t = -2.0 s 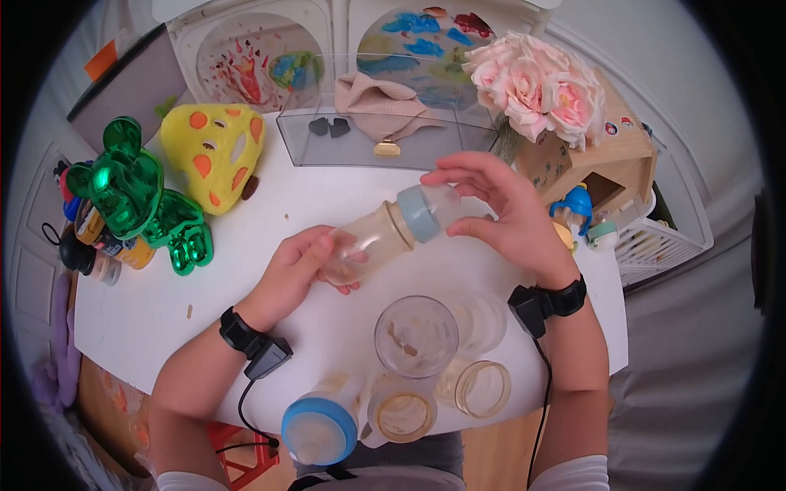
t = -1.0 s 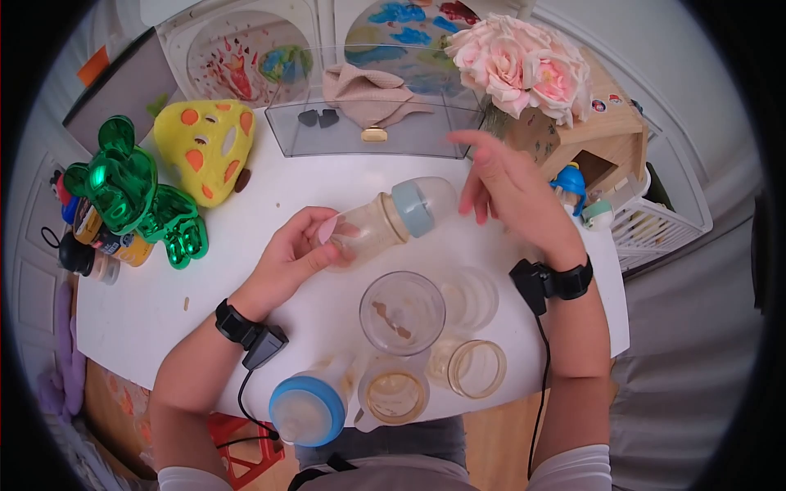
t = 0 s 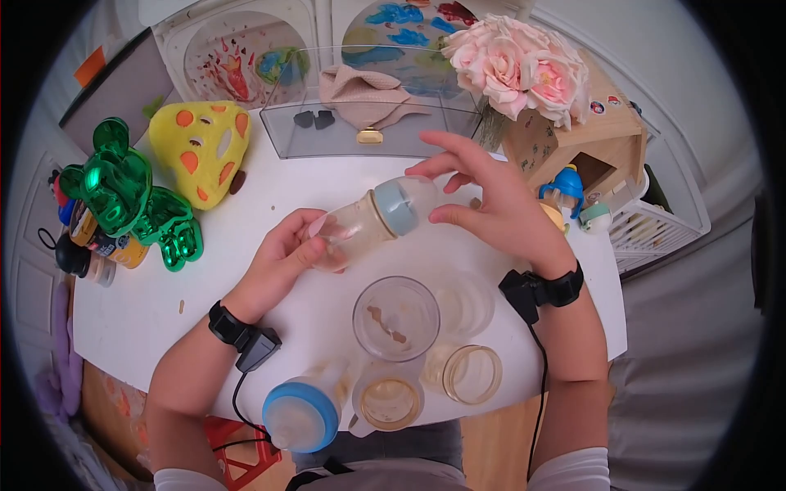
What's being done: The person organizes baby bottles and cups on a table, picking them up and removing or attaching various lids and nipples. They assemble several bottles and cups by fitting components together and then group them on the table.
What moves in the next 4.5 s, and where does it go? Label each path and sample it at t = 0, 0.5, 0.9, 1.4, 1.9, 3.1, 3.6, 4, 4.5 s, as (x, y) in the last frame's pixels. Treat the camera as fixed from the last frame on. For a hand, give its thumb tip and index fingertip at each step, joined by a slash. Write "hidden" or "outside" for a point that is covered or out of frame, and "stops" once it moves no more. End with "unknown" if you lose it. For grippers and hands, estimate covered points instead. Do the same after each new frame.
baby bottle with pale blue collar and clear cap: (370, 221) (374, 217) (366, 224) (288, 213) (282, 283) (290, 306) stops
tall clear patterned bottle: (395, 318) (395, 318) (395, 318) (395, 318) (395, 318) (395, 318) (385, 243) (368, 196) (357, 195)
left hand: (317, 237)/(334, 221) (332, 262)/(332, 221) (341, 272)/(335, 222) (300, 271)/(302, 190) (296, 325)/(311, 270) (292, 307)/(316, 286) (289, 239)/(305, 230) (314, 228)/(342, 192) (327, 245)/(335, 201)
right hand: (441, 210)/(427, 133) (442, 202)/(428, 139) (446, 204)/(431, 138) (455, 181)/(454, 122) (463, 185)/(446, 162) (439, 360)/(373, 210) (413, 266)/(416, 138) (424, 213)/(448, 124) (506, 207)/(501, 158)

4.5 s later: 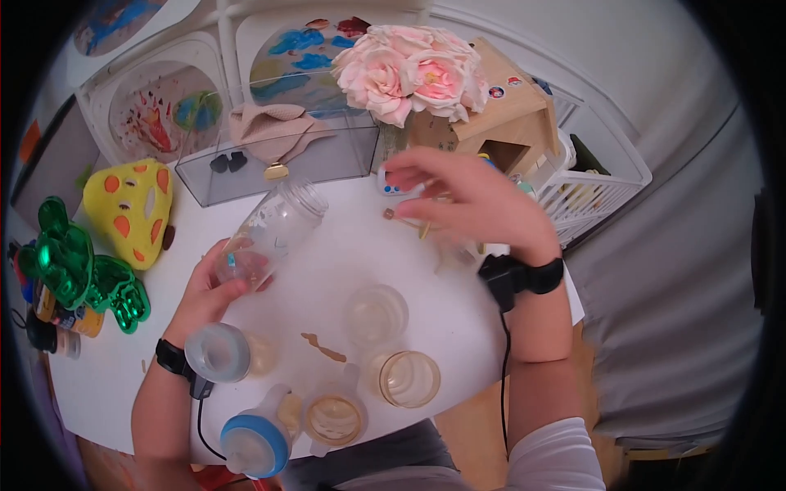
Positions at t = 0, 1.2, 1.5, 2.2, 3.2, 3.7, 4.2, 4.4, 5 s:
left hand: (249, 285)/(252, 241) (251, 285)/(252, 243) (252, 288)/(251, 242) (248, 298)/(248, 238) (252, 296)/(247, 249) (253, 294)/(247, 248) (253, 294)/(246, 249) (252, 299)/(248, 247) (250, 302)/(250, 244)
right hand: (401, 215)/(392, 169) (449, 256)/(412, 216) (499, 233)/(480, 193) (482, 279)/(447, 242) (459, 280)/(429, 252) (512, 256)/(495, 221) (482, 284)/(444, 270) (477, 275)/(443, 262) (485, 235)/(473, 206)

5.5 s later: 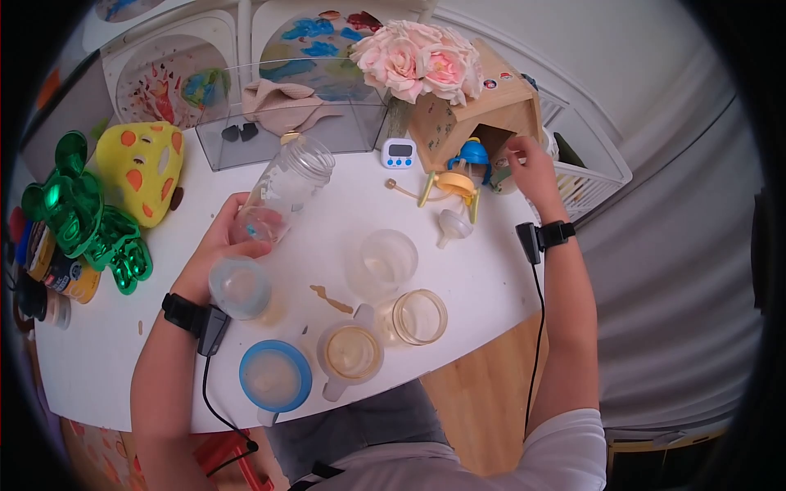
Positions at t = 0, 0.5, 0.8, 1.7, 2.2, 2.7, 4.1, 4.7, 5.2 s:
tall clear patterned bottle: (284, 191) (287, 191) (290, 194) (291, 197) (287, 205) (283, 211) (288, 201) (286, 205) (291, 220)
green and white straw lid: (505, 178) (509, 173) (541, 182) (492, 88) (335, 151) (332, 160) (355, 173) (355, 182) (366, 212)
left hand: (267, 251)/(267, 203) (266, 251)/(267, 202) (267, 250)/(267, 203) (269, 249)/(266, 201) (270, 248)/(270, 197) (269, 247)/(269, 198) (222, 193)/(260, 205) (219, 192)/(262, 210) (224, 195)/(265, 209)
right hand: (506, 155)/(509, 147) (495, 184)/(520, 162) (531, 194)/(555, 169) (471, 116)/(509, 39) (353, 178)/(333, 96) (362, 182)/(328, 104) (382, 139)/(365, 89) (371, 134)/(368, 108) (360, 149)/(354, 119)

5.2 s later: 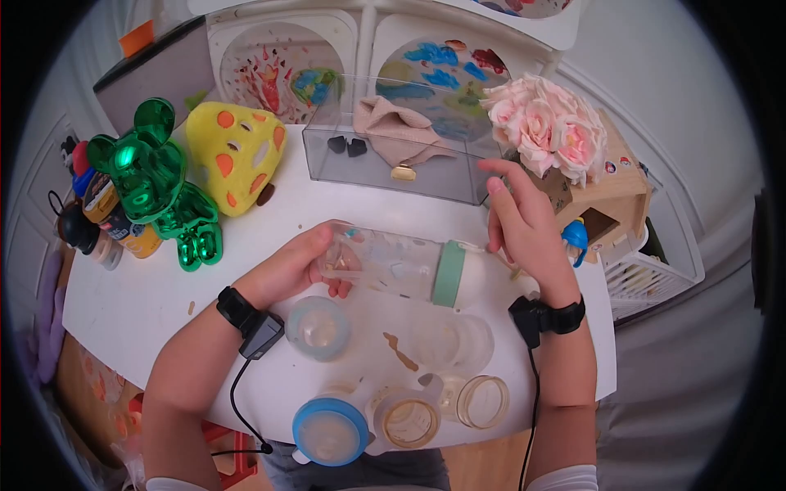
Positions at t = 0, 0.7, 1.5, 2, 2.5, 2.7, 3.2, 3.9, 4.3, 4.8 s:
tall clear patterned bottle: (383, 261) (375, 231) (364, 238) (393, 241) (391, 302) (398, 313) (393, 334) (388, 340) (388, 340) hidden
green and white straw lid: (461, 274) (447, 215) (438, 202) (464, 196) (419, 274) (411, 298) (399, 311) stops
frosted sippy cup body: (456, 344) (456, 344) (456, 344) (456, 344) (456, 344) (456, 344) (456, 344) (456, 344) (464, 280) (396, 242)
left hand: (322, 220)/(360, 243) (322, 227)/(351, 223) (350, 289)/(359, 210) (328, 232)/(365, 222) (339, 240)/(369, 251) (343, 247)/(368, 256) (346, 254)/(367, 257) (349, 260)/(364, 263) (349, 261)/(362, 255) (363, 260)/(369, 225)
right hand: (477, 214)/(476, 177) (445, 240)/(457, 170) (438, 239)/(460, 158) (456, 229)/(476, 151) (451, 317)/(429, 180) (445, 329)/(399, 218) (439, 336)/(388, 239) (484, 365)/(437, 277) (464, 308)/(451, 220) (398, 263)/(418, 203)

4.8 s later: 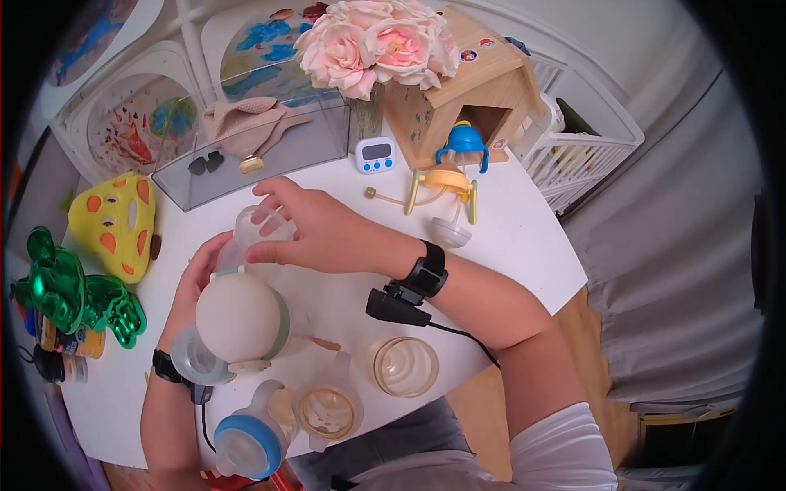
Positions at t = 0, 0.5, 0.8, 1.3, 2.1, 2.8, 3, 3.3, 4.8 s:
frosted sippy cup body: (254, 238) (227, 236) (223, 235) (223, 235) (226, 236) (228, 235) (228, 236) (228, 234) (246, 241)
blue and yellow sippy lid with handles: (463, 140) (463, 140) (463, 138) (463, 138) (489, 132) (500, 96) (496, 81) (475, 86) (256, 172)
orange collar with green handles and weighted straw: (443, 183) (443, 183) (443, 183) (443, 183) (443, 183) (474, 164) (468, 166) (478, 172) (478, 172)
left hand: (234, 269)/(233, 232) (237, 280)/(226, 233) (230, 277)/(221, 232) (232, 280)/(222, 232) (228, 271)/(225, 231) (232, 280)/(228, 237) (231, 276)/(227, 231) (232, 275)/(230, 232) (241, 285)/(236, 232)
right hand: (253, 260)/(258, 190) (410, 192)/(402, 174) (475, 146)/(488, 132) (461, 153)/(469, 123) (484, 162)/(495, 119) (483, 121)/(512, 74) (471, 101)/(511, 59) (454, 106)/(487, 63) (264, 219)/(237, 133)

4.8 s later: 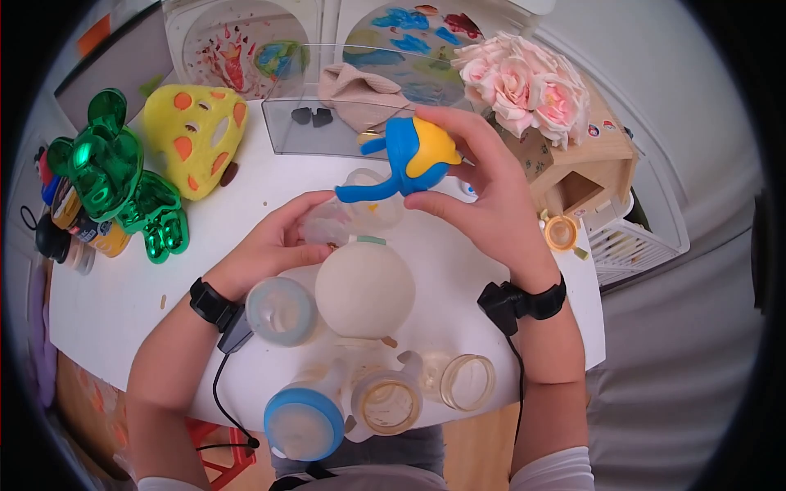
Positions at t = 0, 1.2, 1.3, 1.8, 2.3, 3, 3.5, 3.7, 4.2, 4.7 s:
frosted sippy cup body: (350, 211) (339, 208) (340, 206) (338, 214) (338, 211) (332, 215) (322, 212) (335, 209) (346, 215) (345, 220)
blue and yellow sippy lid with handles: (415, 155) (395, 183) (396, 181) (395, 188) (392, 189) (395, 190) (388, 194) (393, 187) (400, 193) (399, 194)
left hand: (332, 252)/(341, 198) (317, 238)/(325, 191) (315, 233)/(327, 190) (292, 199)/(335, 215) (298, 207)/(334, 202) (291, 195)/(331, 198) (276, 183)/(330, 212) (286, 199)/(331, 200) (320, 242)/(333, 194) (330, 258)/(333, 197)
right hand: (410, 202)/(425, 111) (410, 219)/(397, 148) (410, 218)/(398, 148) (413, 219)/(401, 164) (408, 222)/(402, 163) (415, 219)/(400, 155) (415, 225)/(391, 166) (407, 212)/(396, 162) (401, 196)/(411, 181) (392, 223)/(401, 171)

